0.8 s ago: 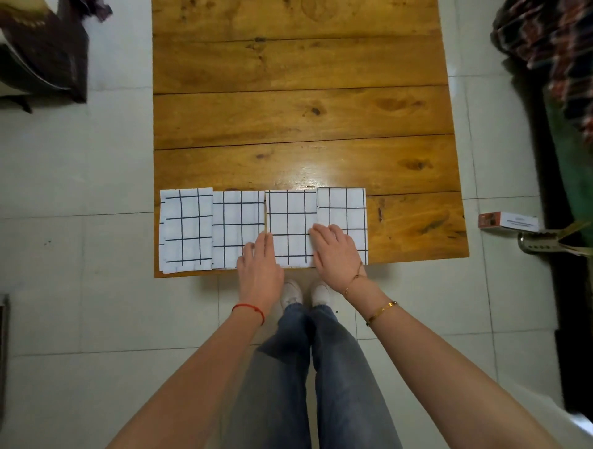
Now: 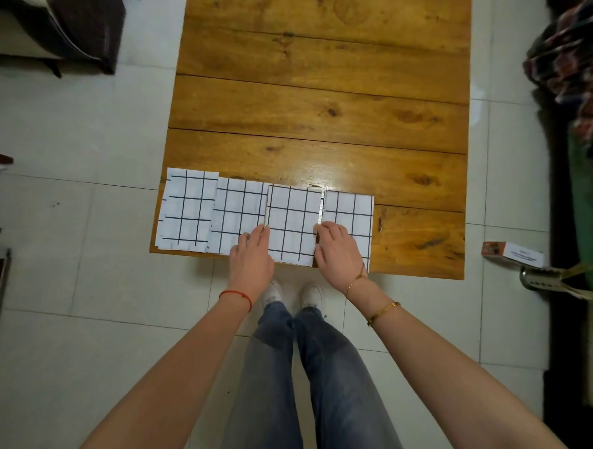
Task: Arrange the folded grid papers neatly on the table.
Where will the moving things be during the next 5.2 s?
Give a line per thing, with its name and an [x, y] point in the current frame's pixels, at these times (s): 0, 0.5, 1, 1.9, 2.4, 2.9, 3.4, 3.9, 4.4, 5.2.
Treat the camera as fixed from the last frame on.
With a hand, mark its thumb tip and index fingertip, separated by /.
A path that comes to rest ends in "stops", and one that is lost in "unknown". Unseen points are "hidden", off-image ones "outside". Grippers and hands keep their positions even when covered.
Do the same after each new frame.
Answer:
left hand: [265, 252]/[265, 224] [223, 242]/[214, 213] [206, 240]/[203, 209] [160, 239]/[159, 211] [156, 241]/[160, 212] [203, 247]/[209, 218] [233, 248]/[243, 217] [255, 250]/[263, 220] [310, 258]/[314, 228] [294, 256]/[296, 224]
right hand: [321, 245]/[318, 230] [271, 240]/[269, 219] [254, 235]/[256, 223] [205, 231]/[207, 215] [219, 228]/[221, 214] [252, 236]/[256, 220] [304, 239]/[312, 225] [319, 239]/[324, 223] [360, 245]/[366, 225] [359, 243]/[361, 225]

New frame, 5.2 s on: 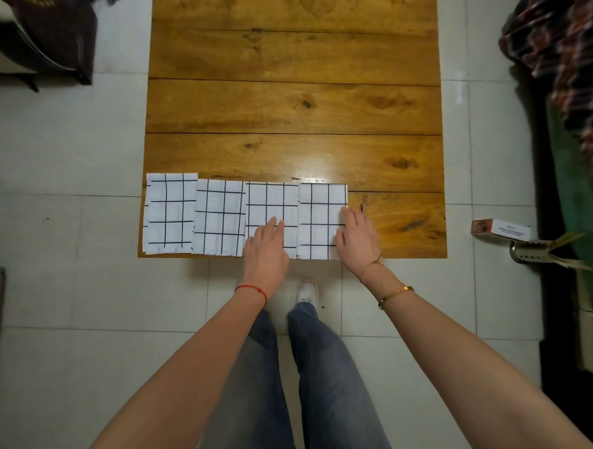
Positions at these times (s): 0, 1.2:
left hand: [278, 248]/[279, 217] [167, 251]/[158, 228]
right hand: [342, 230]/[343, 212] [234, 227]/[237, 208]

